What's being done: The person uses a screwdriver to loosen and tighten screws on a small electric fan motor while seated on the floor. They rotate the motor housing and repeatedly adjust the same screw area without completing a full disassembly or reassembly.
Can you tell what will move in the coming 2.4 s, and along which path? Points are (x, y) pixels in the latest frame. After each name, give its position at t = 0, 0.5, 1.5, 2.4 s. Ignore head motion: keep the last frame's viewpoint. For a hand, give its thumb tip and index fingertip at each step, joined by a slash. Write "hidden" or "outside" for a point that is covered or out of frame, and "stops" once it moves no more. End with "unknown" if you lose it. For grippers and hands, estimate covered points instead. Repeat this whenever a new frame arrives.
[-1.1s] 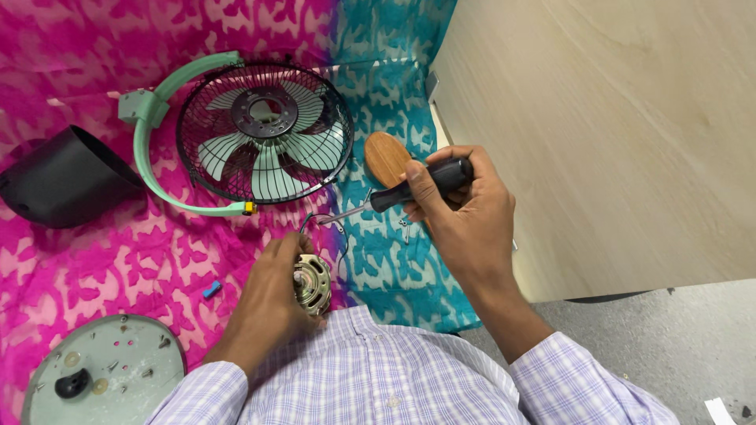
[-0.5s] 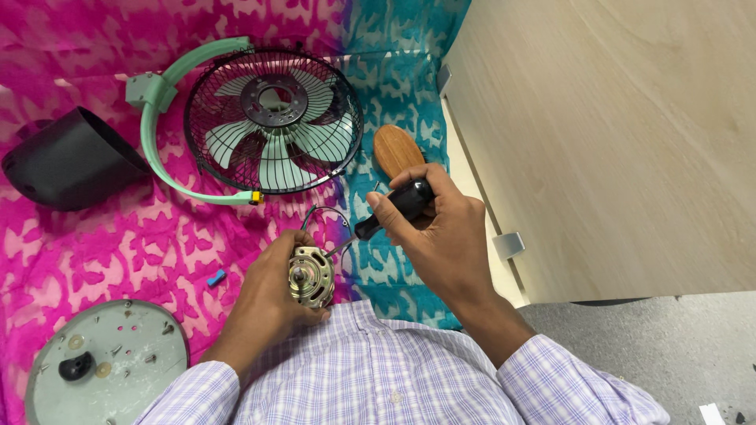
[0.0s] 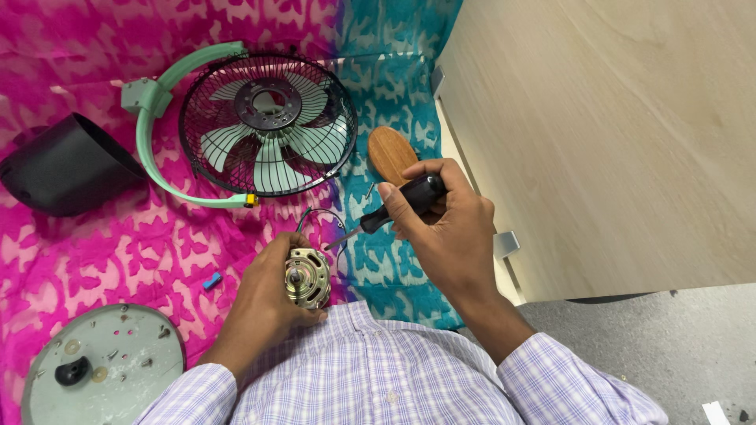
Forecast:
black-handled screwdriver: (384, 214) (377, 216) (369, 218) (369, 219)
right hand: (384, 191)/(403, 182) (370, 200)/(387, 190) (358, 211)/(388, 181) (356, 216)/(379, 187)

